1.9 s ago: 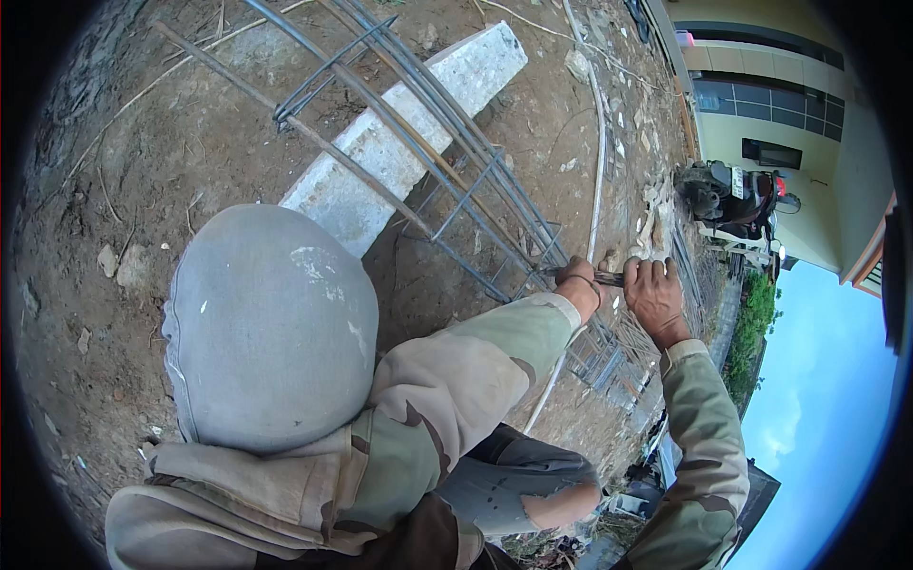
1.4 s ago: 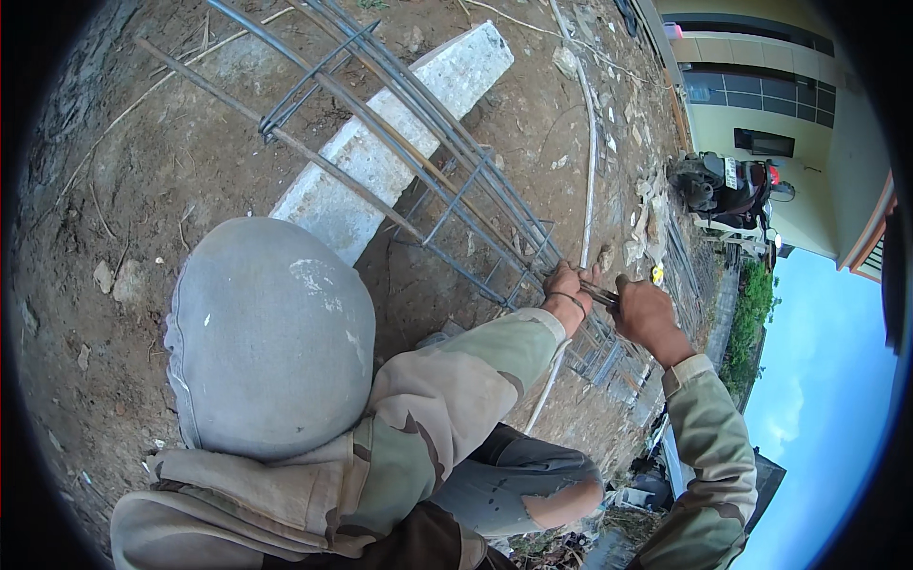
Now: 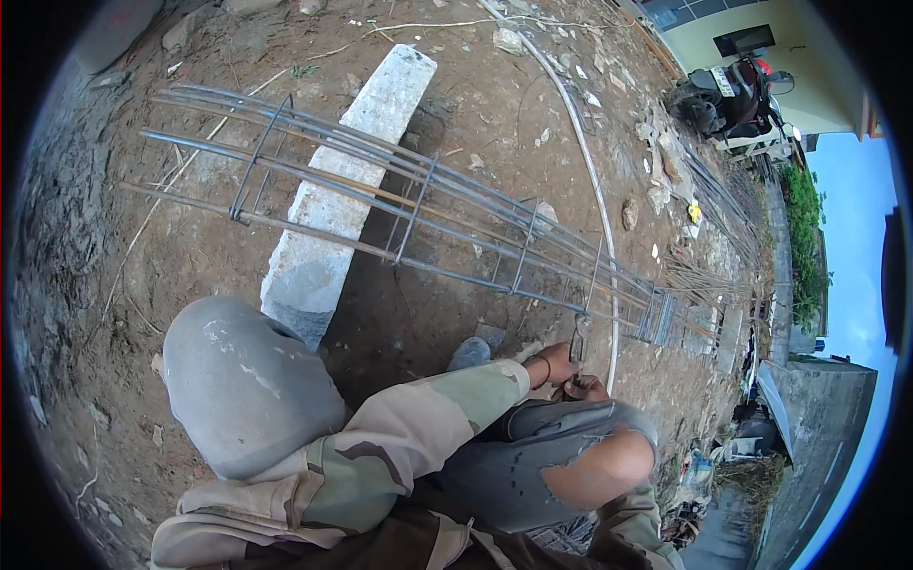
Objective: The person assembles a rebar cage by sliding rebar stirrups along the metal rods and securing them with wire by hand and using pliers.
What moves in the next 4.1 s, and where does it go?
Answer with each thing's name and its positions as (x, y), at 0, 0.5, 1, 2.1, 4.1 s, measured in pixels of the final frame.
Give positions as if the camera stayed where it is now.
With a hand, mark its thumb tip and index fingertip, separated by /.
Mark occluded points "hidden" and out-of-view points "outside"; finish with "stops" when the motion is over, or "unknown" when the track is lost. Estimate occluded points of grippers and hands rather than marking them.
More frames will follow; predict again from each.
left hand: (578, 363)/(568, 358) (483, 334)/(479, 323) (462, 316)/(462, 285) (442, 369)/(431, 331) (487, 248)/(461, 229)
right hand: (567, 382)/(561, 385) (491, 404)/(493, 403) (560, 329)/(565, 328) (561, 295)/(571, 288) (495, 201)/(482, 184)

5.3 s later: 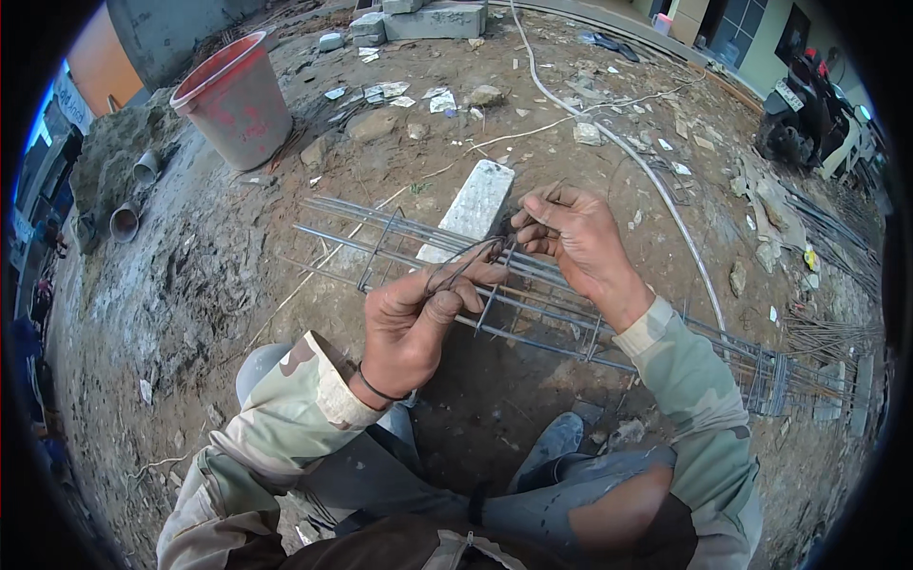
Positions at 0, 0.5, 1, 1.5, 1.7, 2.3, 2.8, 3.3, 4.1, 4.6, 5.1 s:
thin tie wire: (474, 259) (497, 287) (521, 390) (419, 272) (439, 360) (498, 355) (497, 270) (549, 409) (413, 260) (309, 222) (287, 219)
left hand: (454, 289)/(470, 304) (497, 309)/(504, 314) (487, 404)/(497, 407) (384, 269)/(403, 253) (420, 235)/(438, 232) (486, 280)/(492, 271) (455, 241)/(466, 232) (507, 308)/(522, 305) (456, 260)/(457, 243) (387, 194)/(389, 181) (365, 189)/(368, 174)
right hand: (535, 198)/(534, 204) (536, 220)/(534, 213) (563, 202)/(555, 211) (588, 219)/(576, 224) (561, 234)/(549, 238) (542, 261)/(543, 255) (511, 252)/(525, 270) (507, 255)/(511, 263) (505, 254)/(507, 250) (530, 288)/(540, 270) (524, 289)/(538, 276)

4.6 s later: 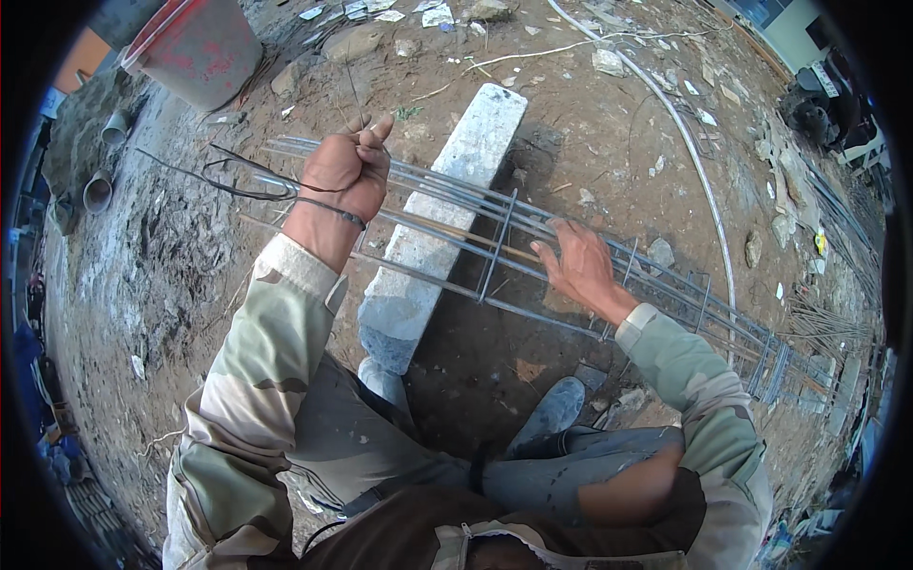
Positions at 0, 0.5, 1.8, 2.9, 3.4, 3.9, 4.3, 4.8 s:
thin tie wire: (264, 182) (237, 182) (416, 185) (445, 225) (375, 165) (446, 164) (449, 175) (466, 130)
left hand: (363, 134)/(366, 115) (334, 129)/(338, 109) (471, 221)/(483, 212) (471, 217)/(498, 205) (487, 177)/(486, 177) (474, 203)/(469, 203) (467, 196)/(459, 198) (459, 184)/(452, 184)
right hand: (543, 248)/(556, 226) (536, 248)/(551, 230) (512, 208)/(511, 194) (497, 209)/(494, 201) (508, 193)/(504, 184) (498, 214)/(497, 207) (527, 188)/(529, 192) (518, 191)/(513, 189)

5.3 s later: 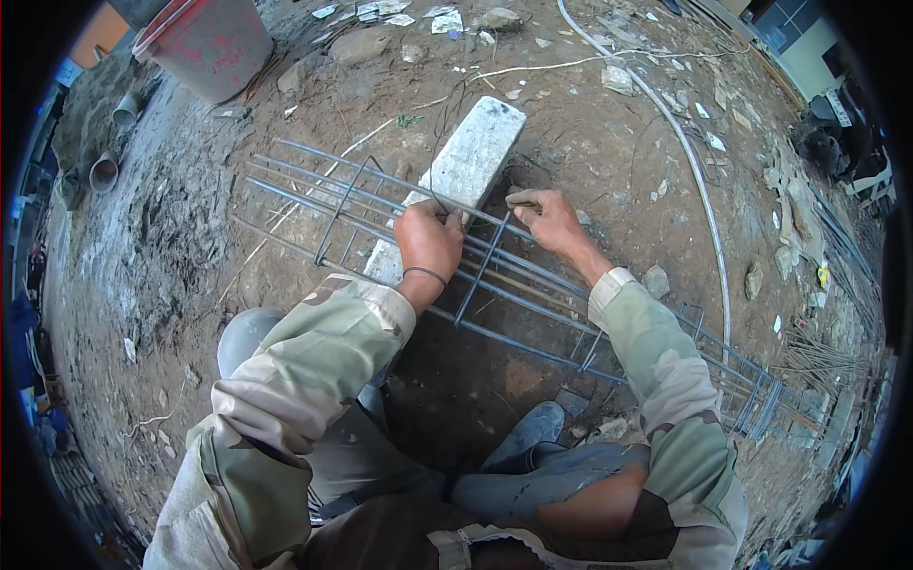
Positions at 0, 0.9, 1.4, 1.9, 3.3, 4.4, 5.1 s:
thin tie wire: (435, 171) (450, 154) (487, 169) (461, 158) (492, 134) (470, 139) (463, 154)
left hand: (455, 211)/(450, 218) (438, 205)/(430, 207) (464, 221)/(455, 223) (472, 215)/(460, 222) (491, 213)/(486, 210) (500, 212)/(483, 205) (492, 198)/(488, 202)

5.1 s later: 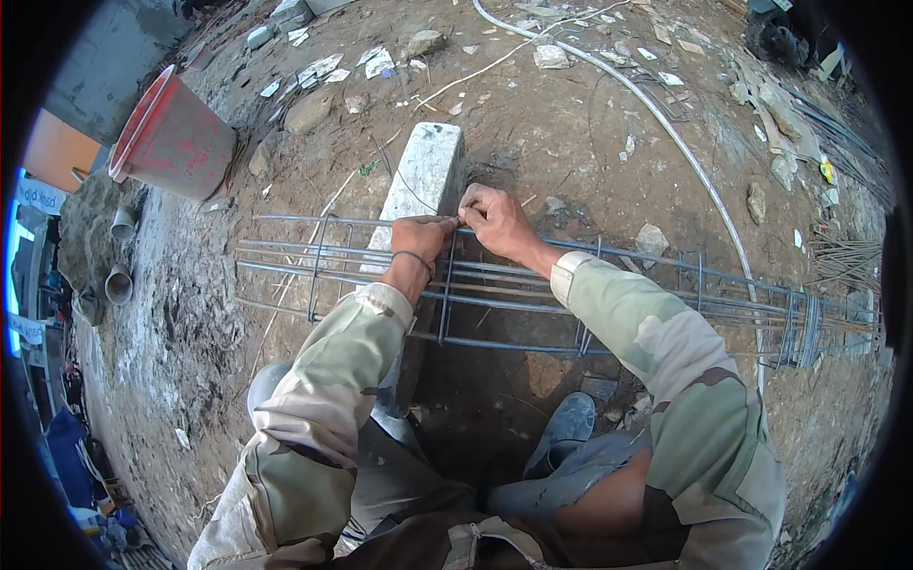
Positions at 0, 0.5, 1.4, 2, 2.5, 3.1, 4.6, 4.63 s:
thin tie wire: (411, 185) (419, 188) (428, 170) (417, 177) (422, 185) (426, 157) (463, 221) (462, 221)
left hand: (453, 215)/(453, 220) (457, 223)/(448, 231) (460, 218)/(447, 223) (456, 218)/(436, 223) (456, 217)/(446, 218) (466, 197)/(463, 202) (468, 227)/(457, 236) (468, 230)/(455, 239)
right hand: (462, 209)/(465, 211) (479, 244)/(470, 236) (483, 234)/(486, 223) (469, 222)/(463, 225) (474, 220)/(470, 206) (469, 217)/(468, 209) (465, 211)/(474, 203) (469, 209)/(476, 201)

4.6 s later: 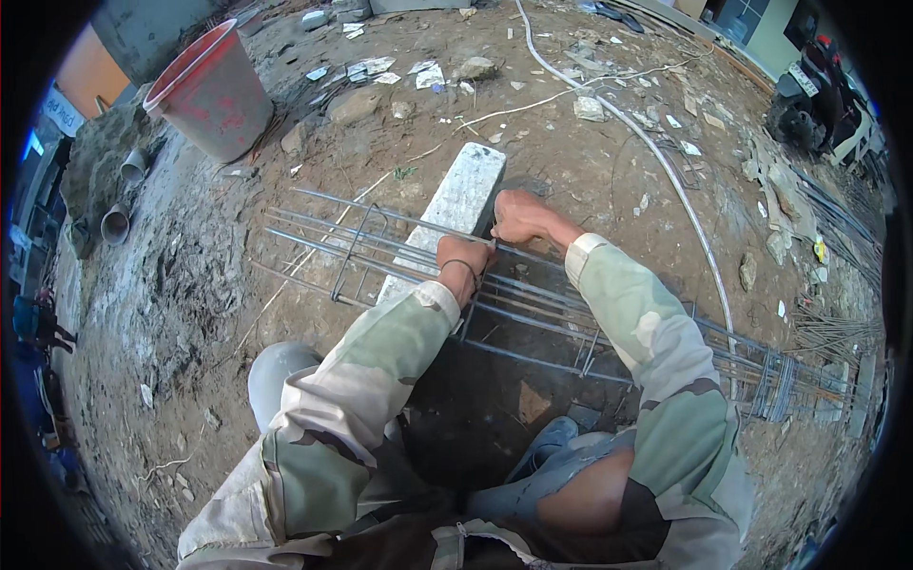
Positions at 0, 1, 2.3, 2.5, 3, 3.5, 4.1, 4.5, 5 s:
metal pliers: hidden hidden (701, 418) (699, 288) (540, 212) (531, 209) (527, 212) (528, 218) (522, 254)
left hand: (495, 248)/(481, 255) (498, 233)/(487, 237) (497, 241)/(483, 243) (496, 240)/(483, 244) (486, 251)/(480, 255) stops
right hand: (502, 230)/(508, 224) (510, 227)/(511, 227) (688, 447)/(699, 437) (731, 306)/(728, 293) (579, 216)/(560, 190) (565, 191)/(544, 167) (553, 186)/(542, 171) (554, 189)/(552, 182) (545, 272)/(549, 269)

